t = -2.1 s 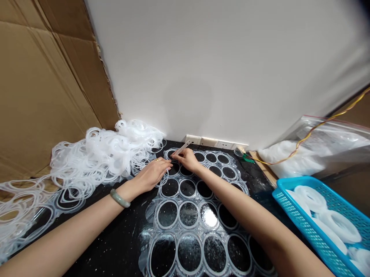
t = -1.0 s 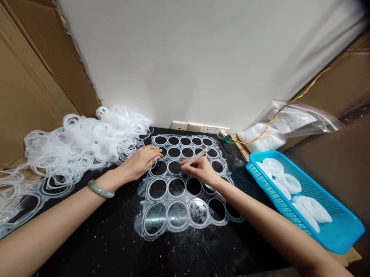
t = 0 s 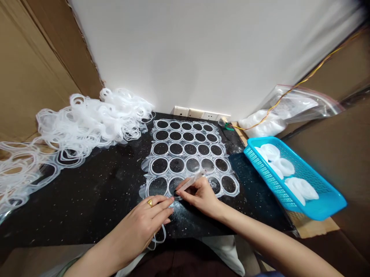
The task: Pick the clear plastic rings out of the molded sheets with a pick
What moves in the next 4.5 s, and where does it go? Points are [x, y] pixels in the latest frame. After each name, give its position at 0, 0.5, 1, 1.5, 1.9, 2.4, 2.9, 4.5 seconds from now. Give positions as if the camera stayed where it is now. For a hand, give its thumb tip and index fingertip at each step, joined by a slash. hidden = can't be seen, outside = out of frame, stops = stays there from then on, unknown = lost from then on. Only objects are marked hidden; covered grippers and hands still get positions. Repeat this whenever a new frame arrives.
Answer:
clear molded ring sheet: [188, 155] [188, 155] [188, 155] [188, 155] [188, 155] [188, 155] [188, 152] [196, 131]
slim metal pick: [188, 184] [192, 186] [192, 197] [192, 187] [194, 190] [173, 215] [149, 206] [300, 138]
bunch of clear plastic rings: [157, 237] [159, 237] [160, 238] [160, 238] [160, 236] [128, 150] hidden hidden
left hand: [168, 217]/[178, 211] [167, 219]/[178, 211] [168, 219]/[178, 210] [167, 219]/[178, 210] [169, 217]/[179, 210] [139, 141]/[143, 139] [152, 122]/[157, 125] unknown
right hand: [178, 192]/[177, 195] [179, 195]/[176, 197] [179, 200]/[172, 201] [179, 194]/[176, 196] [181, 196]/[177, 199] [153, 207]/[163, 195] [149, 208]/[154, 198] [272, 140]/[265, 144]

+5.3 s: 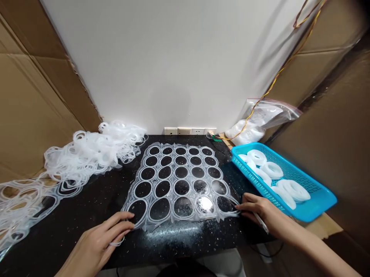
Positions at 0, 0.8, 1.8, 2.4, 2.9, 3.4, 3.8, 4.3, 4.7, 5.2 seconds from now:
clear molded ring sheet: [181, 178] [177, 181] [180, 177] [179, 169] [179, 166] [174, 167] stops
slim metal pick: [260, 222] [175, 149] hidden hidden hidden [178, 147] [157, 168] [149, 181] [150, 183] [153, 189]
bunch of clear plastic rings: [117, 242] [106, 234] [139, 135] [144, 138] hidden hidden hidden hidden hidden hidden
left hand: [124, 235]/[134, 230] [119, 216]/[129, 202] [147, 134]/[144, 134] [149, 134]/[149, 134] [151, 139]/[153, 139] [128, 212]/[139, 198] [134, 218]/[145, 204] [136, 221]/[143, 205] stops
right hand: [242, 208]/[237, 215] [173, 149]/[174, 146] [209, 140]/[208, 138] [204, 136]/[203, 135] [199, 139]/[196, 137] [171, 140]/[172, 150] [146, 185]/[153, 183] [135, 194]/[139, 193] [137, 196]/[139, 195] [142, 190]/[141, 193]

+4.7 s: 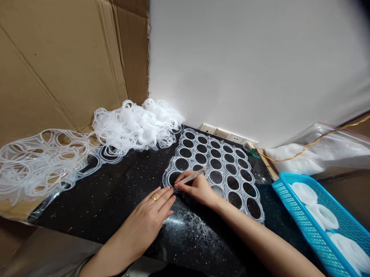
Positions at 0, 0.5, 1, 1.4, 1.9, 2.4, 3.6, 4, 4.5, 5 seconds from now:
slim metal pick: [190, 177] [191, 184] [214, 140] [196, 156] [193, 159] [192, 162] [206, 137] [197, 144] [195, 145] [193, 152]
bunch of clear plastic rings: hidden hidden hidden [168, 199] [169, 199] [168, 197] [175, 157] [173, 162] [174, 166] [174, 166]
left hand: [170, 211]/[178, 198] [170, 210]/[177, 199] [170, 210]/[178, 198] [177, 188]/[182, 181] [176, 187]/[181, 179] [176, 185]/[182, 179] [183, 155]/[188, 145] [177, 157]/[181, 157] [179, 162]/[184, 165] [180, 160]/[183, 166]
right hand: [175, 186]/[176, 186] [180, 181]/[177, 183] [205, 139]/[202, 141] [183, 161]/[184, 161] [179, 166]/[180, 168] [180, 167]/[179, 169] [190, 147]/[189, 147] [184, 151]/[185, 152] [183, 153]/[184, 154] [184, 154]/[181, 155]

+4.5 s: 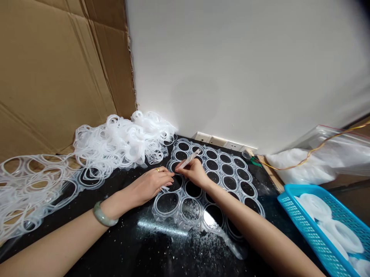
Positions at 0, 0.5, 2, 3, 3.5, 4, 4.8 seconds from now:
slim metal pick: [188, 160] [186, 167] [191, 148] [219, 128] [200, 136] [192, 140] [190, 143]
bunch of clear plastic rings: [164, 188] [165, 187] [167, 181] [167, 180] [176, 163] stops
left hand: [169, 183]/[176, 184] [170, 180]/[175, 185] [171, 172]/[180, 169] [173, 168]/[180, 169] [180, 156]/[184, 155] [175, 156]/[181, 160] [174, 156]/[179, 159]
right hand: [175, 170]/[176, 171] [176, 171]/[173, 172] [178, 156]/[180, 158] [209, 130]/[206, 130] [185, 147]/[185, 148] [182, 149]/[182, 148] [181, 149]/[180, 149]

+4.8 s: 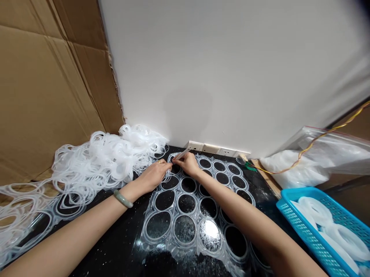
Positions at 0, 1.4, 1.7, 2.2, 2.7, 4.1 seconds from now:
slim metal pick: [182, 154] [210, 154] [203, 153] [200, 153] [197, 157] [200, 165]
bunch of clear plastic rings: [166, 176] [175, 175] [178, 172] [182, 175] [181, 178] [179, 191]
left hand: [166, 170]/[172, 173] [176, 173]/[185, 169] [180, 169]/[184, 172] [185, 169]/[191, 171] [186, 169]/[191, 172] [179, 185]/[189, 186]
right hand: [174, 161]/[172, 161] [194, 168]/[193, 168] [191, 162]/[192, 162] [189, 161]/[189, 161] [189, 162]/[187, 162] [188, 172]/[187, 172]

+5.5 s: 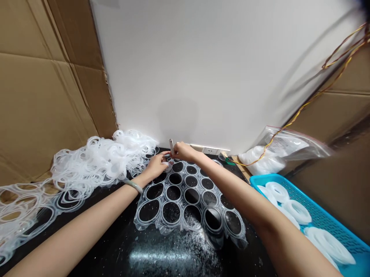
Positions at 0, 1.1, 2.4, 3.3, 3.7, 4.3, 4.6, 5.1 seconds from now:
slim metal pick: [172, 147] [193, 152] [193, 157] [185, 187] [184, 191] [206, 145] [194, 162] [185, 175]
bunch of clear plastic rings: [168, 164] [171, 163] [157, 173] [153, 233] [154, 231] [153, 231] [158, 218] [160, 215]
left hand: [168, 162]/[171, 153] [174, 160]/[175, 162] [158, 168]/[163, 166] [168, 217]/[173, 215] [168, 214]/[174, 215] [167, 216]/[172, 219] [171, 203]/[177, 204] [169, 197]/[177, 195]
right hand: [173, 157]/[173, 158] [181, 154]/[182, 156] [183, 158]/[182, 160] [173, 198]/[174, 199] [174, 198]/[172, 201] [195, 148]/[193, 149] [182, 170]/[183, 170] [175, 182]/[176, 182]

